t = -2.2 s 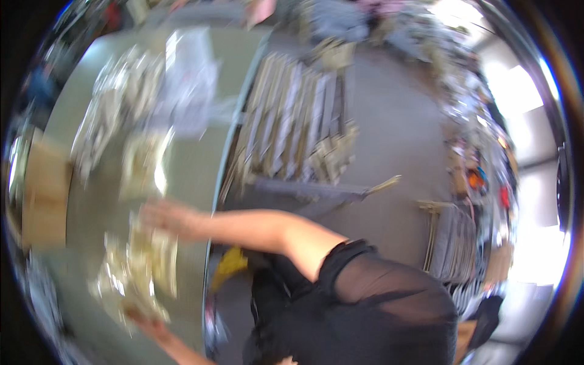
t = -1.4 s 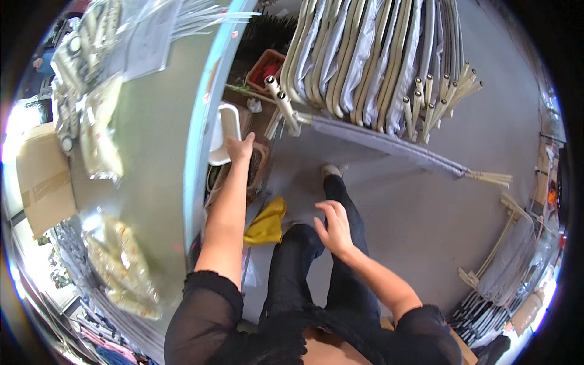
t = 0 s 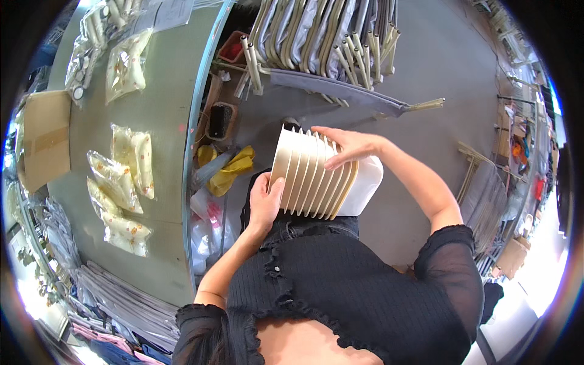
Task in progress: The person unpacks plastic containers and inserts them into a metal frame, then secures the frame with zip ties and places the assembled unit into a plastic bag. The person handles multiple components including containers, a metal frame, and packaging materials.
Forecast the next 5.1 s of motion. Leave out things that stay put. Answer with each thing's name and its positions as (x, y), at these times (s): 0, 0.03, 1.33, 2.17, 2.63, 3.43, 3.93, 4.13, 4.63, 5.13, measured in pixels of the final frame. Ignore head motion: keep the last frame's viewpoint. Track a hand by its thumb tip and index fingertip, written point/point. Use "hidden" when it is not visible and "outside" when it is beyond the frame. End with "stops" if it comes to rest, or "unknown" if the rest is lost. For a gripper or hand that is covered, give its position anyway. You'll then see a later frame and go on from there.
stack of white plastic containers: (342, 181) (340, 184) (334, 179) (326, 183) (328, 187) (344, 184) (348, 162) (333, 143) (226, 129) hidden
white plastic container: hidden hidden hidden hidden hidden (208, 186) (216, 188) (208, 186) (223, 189) (223, 177)
white plastic container: hidden hidden hidden hidden hidden (266, 173) (268, 176) (263, 172) (269, 177) (263, 160)
left hand: (278, 176)/(277, 172) (280, 178)/(277, 172) (288, 201)/(258, 169) (284, 202)/(267, 173) (269, 165)/(253, 148) (252, 185)/(230, 157) (246, 197)/(212, 170) (241, 195)/(205, 170) (255, 203)/(219, 188) (261, 195)/(229, 187)
right hand: (325, 167)/(313, 124) (323, 171)/(313, 127) (312, 155)/(311, 135) (298, 157)/(301, 140) (284, 187)/(293, 151) (367, 190)/(359, 153) (368, 160)/(373, 133) (349, 141)/(356, 118) (219, 126)/(215, 108) (230, 124)/(224, 111)

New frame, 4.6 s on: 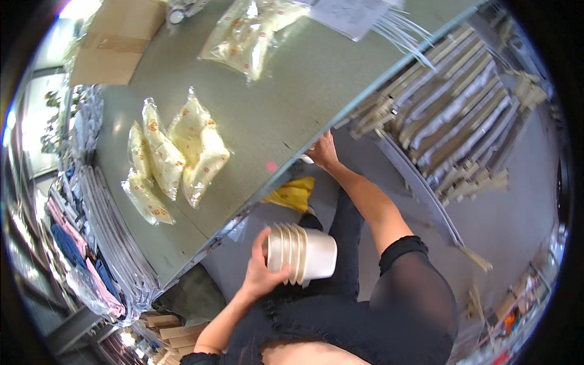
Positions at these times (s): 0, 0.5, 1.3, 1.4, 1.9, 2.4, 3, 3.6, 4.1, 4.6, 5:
white plastic container: (274, 253) (281, 240) (268, 275) (186, 276) (101, 259) (118, 270) stops
white plastic container: (319, 255) (325, 236) (390, 264) (351, 261) (313, 225) (261, 178) (284, 219) (247, 181) (264, 220) (301, 56) (225, 65)
white plastic container: hidden hidden hidden hidden hidden hidden hidden hidden hidden (179, 115) (196, 231)
white plastic container: hidden hidden hidden hidden hidden hidden hidden hidden hidden (119, 143) (125, 233)
white plastic container: hidden hidden hidden hidden hidden hidden hidden hidden hidden (92, 157) (96, 222)
left hand: (290, 268)/(267, 229) (300, 263)/(277, 230) (278, 279)/(326, 254) (179, 280)/(236, 277) (98, 275)/(111, 275) (149, 255)/(141, 221) (112, 292)/(131, 272) (79, 291)/(89, 265) (100, 294)/(93, 277) (110, 192)/(112, 185) (115, 289)/(104, 283)
right hand: (303, 149)/(312, 130) (312, 147)/(315, 130) (367, 329)/(353, 179) (288, 353)/(218, 225) (215, 326)/(105, 248) (181, 270)/(96, 188) (196, 316)/(108, 299) (136, 317)/(30, 183) (167, 351)/(42, 298) (287, 116)/(305, 37) (77, 145)/(127, 133)

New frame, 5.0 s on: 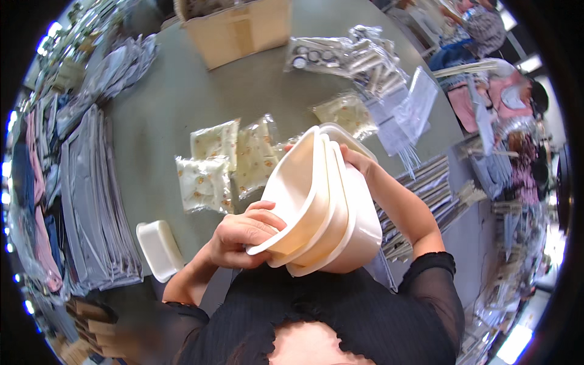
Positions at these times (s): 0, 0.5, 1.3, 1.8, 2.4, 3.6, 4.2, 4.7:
white plastic container: (349, 144) (338, 157) stops
white plastic container: (356, 219) (314, 208) (279, 67) (283, 85) stops
white plastic container: (328, 210) (260, 214) (290, 129) (264, 191) (211, 89) (205, 102) stops
white plastic container: (294, 194) (239, 214) (242, 122) (234, 172) (130, 163) (149, 179) stops
bagged yellow patterned fabric: (204, 184) (204, 184) (204, 184) (204, 184) (204, 184) (159, 183) (138, 180) (137, 164)
bagged yellow patterned fabric: (215, 142) (215, 142) (215, 142) (215, 142) (215, 142) (188, 97) (200, 102) (201, 102)
left hand: (264, 255)/(275, 245) (231, 223)/(251, 208) (235, 189)/(235, 183) (242, 202)/(255, 170) (143, 194)/(145, 187) (154, 178)/(130, 158) (159, 189)/(157, 182) (158, 182)/(155, 181)
right hand: (339, 150)/(299, 145) (301, 249)/(253, 196) (315, 74)/(296, 69) (283, 216)/(232, 172) (230, 104)/(244, 79) (221, 104)/(215, 89) (215, 109)/(218, 107) (266, 168)/(260, 157)

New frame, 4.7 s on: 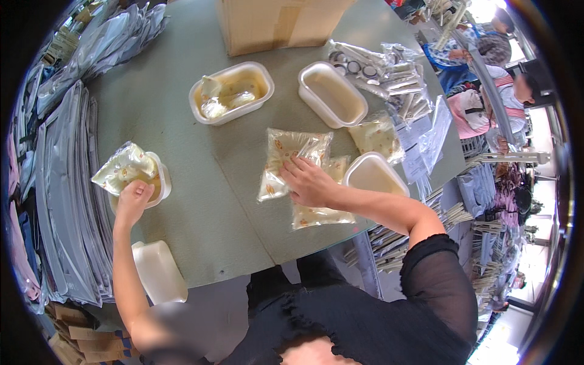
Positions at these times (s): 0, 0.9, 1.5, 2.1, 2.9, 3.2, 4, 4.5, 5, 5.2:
white plastic container: (161, 272) (161, 272) (158, 275) (183, 239) (257, 239) (252, 232) (128, 191) (140, 177) (229, 181) (238, 170)
white plastic container: (376, 181) (376, 181) (376, 181) (376, 181) (376, 181) (376, 181) (363, 184) (364, 159) (323, 80) (320, 80)
white plastic container: (332, 94) (332, 94) (332, 94) (332, 94) (332, 94) (332, 94) (332, 94) (332, 94) (332, 94) (315, 109)
white plastic container: (146, 182) (146, 182) (146, 182) (146, 182) (146, 182) (146, 182) (146, 182) (146, 182) (182, 160) (200, 149)
bagged yellow patterned fabric: (126, 170) (139, 158) (139, 158) (139, 158) (139, 158) (139, 158) (139, 158) hidden hidden hidden
bagged yellow patterned fabric: (292, 162) (326, 94) (326, 94) (326, 94) (326, 94) (326, 94) (326, 94) (326, 94) hidden hidden
bagged yellow patterned fabric: (322, 210) (312, 190) (369, 184) (370, 193) (370, 193) (370, 193) (359, 184) (365, 159) (317, 82) (314, 80)
bagged yellow patterned fabric: (376, 138) (376, 138) (376, 138) (373, 117) (246, 231) (245, 230) (121, 181) (137, 160) (214, 179) (223, 167)
left hand: (151, 191)/(147, 189) (153, 222)/(139, 206) (144, 262)/(123, 255) (201, 253)/(200, 249) (234, 251)/(234, 237) (240, 242)/(229, 226) (117, 181)/(118, 167) (133, 171)/(126, 144) (202, 173)/(182, 164) (200, 93)/(177, 81)
right hand: (292, 189)/(286, 174) (307, 222)/(293, 193) (360, 190)/(354, 177) (369, 137)/(374, 127) (264, 256)/(249, 240) (260, 251)/(251, 238) (377, 194)/(377, 189) (382, 175)/(375, 171) (348, 100)/(349, 101) (335, 103)/(331, 103)

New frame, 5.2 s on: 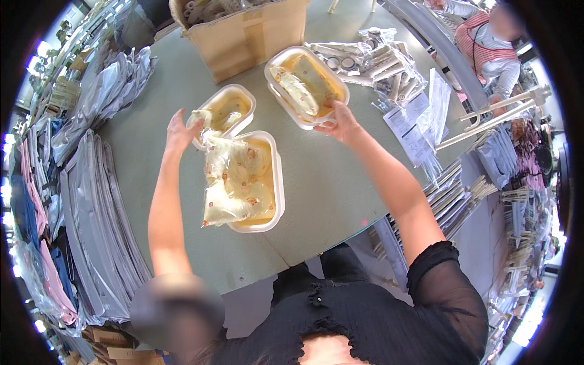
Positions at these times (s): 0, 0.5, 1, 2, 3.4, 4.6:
white plastic container: (250, 182) (253, 186) (347, 110) (359, 92) stops
white plastic container: (307, 85) (333, 178) (405, 124) (407, 109) stops
white plastic container: (299, 115) (352, 134) (393, 153) hidden hidden (376, 110)
white plastic container: (222, 115) (207, 196) (303, 139) (302, 109) stops
white plastic container: (221, 162) (247, 145) (341, 147) (336, 121) stops
bagged yellow patterned fabric: (216, 119) (259, 129) (307, 143) (308, 111) stops
bagged yellow patterned fabric: (302, 87) (330, 180) (402, 125) (406, 108) stops
bagged yellow patterned fabric: (235, 181) (236, 187) (332, 110) (351, 87) stops
open cardboard box: (243, 36) (243, 36) (243, 36) (243, 36) (249, 9) (237, 11)
clear bag of wheels and tubes: (336, 59) (336, 59) (336, 59) (336, 59) (336, 59) (314, 32)
clear bag of wheels and tubes: hidden hidden hidden hidden (380, 57) (356, 45)
left hand: (202, 120)/(182, 112) (210, 223)/(197, 213) (305, 162)/(284, 154) (303, 148)/(271, 140) (234, 10)/(241, 37) (300, 36)/(293, 27)
right hand: (327, 104)/(326, 105) (348, 208)/(352, 199) (401, 154)/(395, 150) (415, 137)/(403, 142) (350, 188)/(343, 185) (351, 35)/(345, 25)

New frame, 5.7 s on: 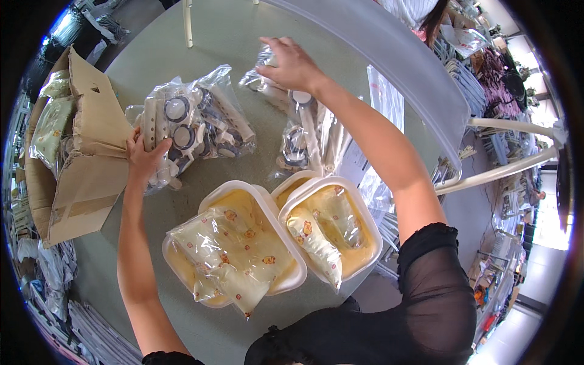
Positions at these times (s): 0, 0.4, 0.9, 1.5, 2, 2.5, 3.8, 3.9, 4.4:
clear bag of wheels and tubes: (272, 80) (292, 79) (390, 196) hidden hidden hidden hidden hidden hidden
cream metal frame with gray fabric: hidden hidden hidden hidden (455, 237) (440, 206) outside outside outside
left hand: (168, 143)/(153, 130) (193, 94)/(179, 86) (272, 343)/(257, 330) outside/(406, 360) (391, 331)/(394, 325) (389, 327)/(387, 324) outside outside outside
right hand: (255, 80)/(256, 49) (294, 99)/(300, 76) (350, 325)/(353, 319) (392, 329)/(390, 323) (438, 269)/(437, 266) (418, 233)/(420, 223) unknown

